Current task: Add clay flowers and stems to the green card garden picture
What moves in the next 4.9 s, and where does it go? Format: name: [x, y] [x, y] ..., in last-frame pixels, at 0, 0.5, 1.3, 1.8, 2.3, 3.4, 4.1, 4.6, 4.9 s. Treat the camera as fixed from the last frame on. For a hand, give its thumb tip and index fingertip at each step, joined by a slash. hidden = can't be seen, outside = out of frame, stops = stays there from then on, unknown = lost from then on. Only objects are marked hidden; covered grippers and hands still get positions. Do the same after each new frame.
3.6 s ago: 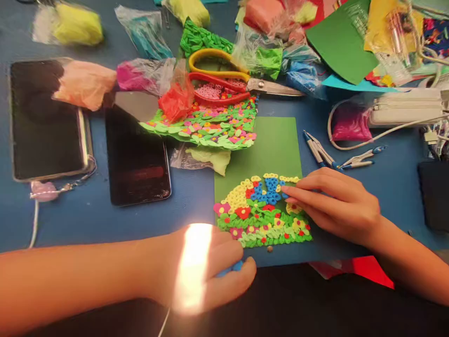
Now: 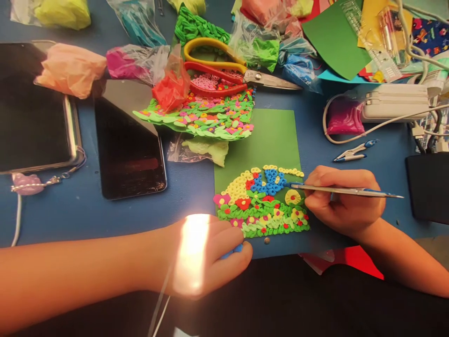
large silver and blue drawing compass: [345, 191] [323, 149] [317, 164] [317, 164] [317, 164] [317, 164] [410, 203] [344, 205] [339, 206]
lump of blue clay: [234, 251] [238, 265] [248, 294] hidden hidden hidden hidden hidden hidden
right hand: [305, 190]/[318, 203] [321, 150]/[333, 161] unknown

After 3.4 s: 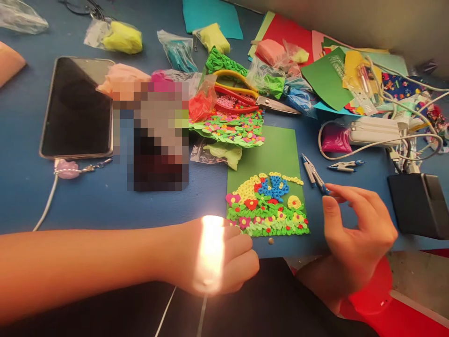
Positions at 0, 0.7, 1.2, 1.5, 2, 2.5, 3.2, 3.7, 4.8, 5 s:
large silver and blue drawing compass: [314, 174] [384, 199] [339, 205] [334, 205] [329, 205] [353, 202] [342, 204] [330, 173] stops
lump of blue clay: hidden hidden hidden hidden hidden hidden hidden hidden [261, 256] [245, 241]
left hand: [244, 265]/[234, 271] [243, 263]/[234, 268] [243, 260]/[231, 267] [243, 259]/[233, 265] [245, 260]/[234, 265] [244, 259]/[233, 263] [244, 257]/[233, 264] [258, 256]/[254, 249] [254, 248]/[260, 252] [250, 240]/[243, 250]
right hand: [318, 195]/[318, 188] [335, 203]/[331, 206] [290, 201]/[288, 206] unknown

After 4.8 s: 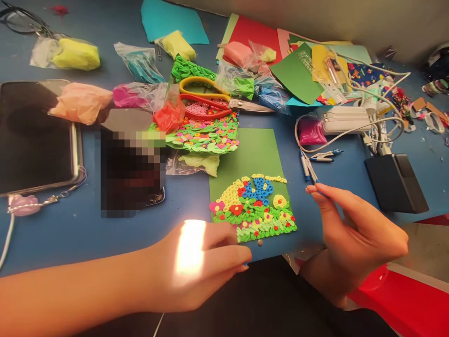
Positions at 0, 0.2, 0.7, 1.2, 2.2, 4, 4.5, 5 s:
lump of blue clay: [243, 266] [228, 252] hidden hidden hidden hidden [247, 248] [244, 242]
left hand: [236, 258]/[244, 260] [232, 250]/[229, 261] [234, 251]/[239, 252] [230, 254]/[243, 251] [229, 260]/[243, 252] [226, 239]/[245, 237] [238, 246]/[248, 251] [232, 233]/[239, 239]
right hand: [311, 199]/[312, 187] [304, 185]/[303, 178] [293, 181]/[288, 180] [291, 185]/[288, 179] [289, 183]/[284, 183] [295, 205]/[292, 204] [259, 247]/[250, 244] [316, 206]/[304, 207]

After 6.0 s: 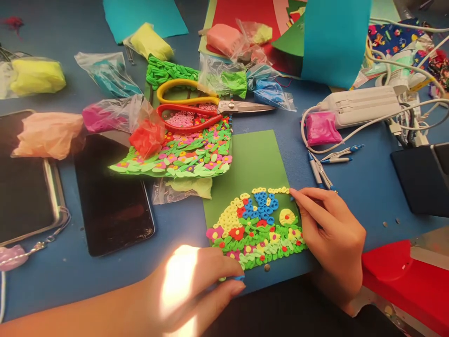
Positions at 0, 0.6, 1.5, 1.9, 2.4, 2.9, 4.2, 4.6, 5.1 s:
large silver and blue drawing compass: [320, 172] [320, 172] [326, 180] [355, 164] [344, 188] [320, 167] [300, 175] [300, 175] [303, 168]
lump of blue clay: [239, 278] [238, 278] [241, 285] [240, 289] [240, 290] [241, 293] hidden hidden hidden
left hand: [233, 276]/[238, 290] [234, 277]/[237, 290] [234, 285]/[238, 292] [236, 289]/[237, 295] [237, 291]/[236, 298] [242, 303]/[241, 298] [231, 298]/[212, 321] [230, 293]/[211, 321] [232, 293]/[213, 320]
right hand: [304, 204]/[287, 194] [297, 204]/[291, 204] [320, 193]/[332, 193] [319, 193]/[311, 193] [304, 195]/[300, 200] [320, 176]/[327, 188] [286, 225]/[282, 228] [287, 233]/[276, 228] [316, 194]/[333, 202]

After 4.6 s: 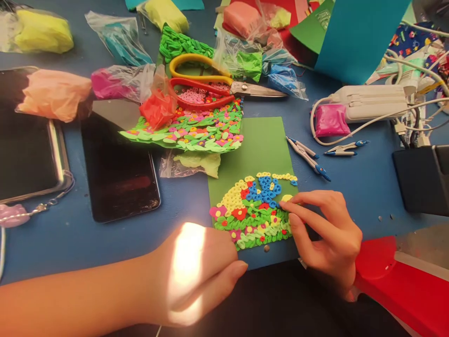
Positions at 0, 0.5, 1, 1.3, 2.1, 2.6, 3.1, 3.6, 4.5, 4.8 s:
large silver and blue drawing compass: [308, 158] [310, 154] [322, 154] [371, 216] [340, 210] [345, 161] [308, 172] stops
lump of blue clay: hidden hidden hidden hidden hidden hidden [247, 268] [255, 292] [237, 294] hidden
left hand: [235, 261]/[214, 286] [237, 261]/[216, 286] [235, 258]/[209, 285] [236, 260]/[210, 285] [236, 261]/[212, 281] [227, 269]/[221, 287] [243, 269]/[254, 242] [244, 288]/[263, 288] [251, 307]/[247, 279] [234, 294]/[239, 293]
right hand: [290, 214]/[282, 206] [321, 180]/[335, 191] [308, 182]/[331, 187] [312, 222]/[304, 227] [295, 214]/[291, 226] [347, 180]/[338, 203] unknown

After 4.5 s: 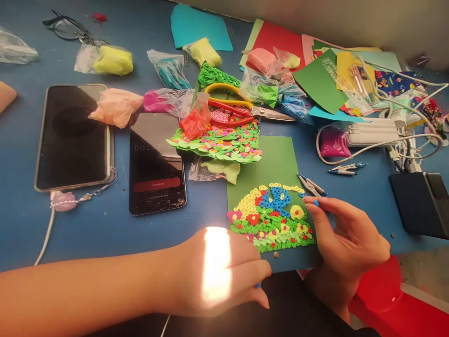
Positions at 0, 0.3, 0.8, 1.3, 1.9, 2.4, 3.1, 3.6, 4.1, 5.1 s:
large silver and blue drawing compass: [311, 186] [311, 186] [311, 186] [311, 186] [337, 208] [333, 228] [380, 202] [282, 286] [259, 304] [313, 218]
lump of blue clay: [258, 285] hidden hidden hidden hidden hidden [259, 283] [267, 261] [259, 260] [260, 267]
left hand: [272, 294]/[266, 273] [253, 287]/[256, 288] [264, 286]/[256, 281] [267, 291]/[256, 281] [260, 291]/[258, 283] [260, 287]/[258, 277] [270, 307]/[252, 282] [277, 269]/[271, 255] [262, 259]/[265, 266] [263, 262]/[253, 270]
right hand: [307, 208]/[314, 196] [300, 208]/[296, 204] [290, 209]/[288, 206] [312, 194]/[328, 190] [322, 208]/[321, 216] [311, 215]/[313, 229] [354, 194]/[363, 205] [303, 262]/[292, 247] [286, 290]/[263, 279] [313, 212]/[297, 214]

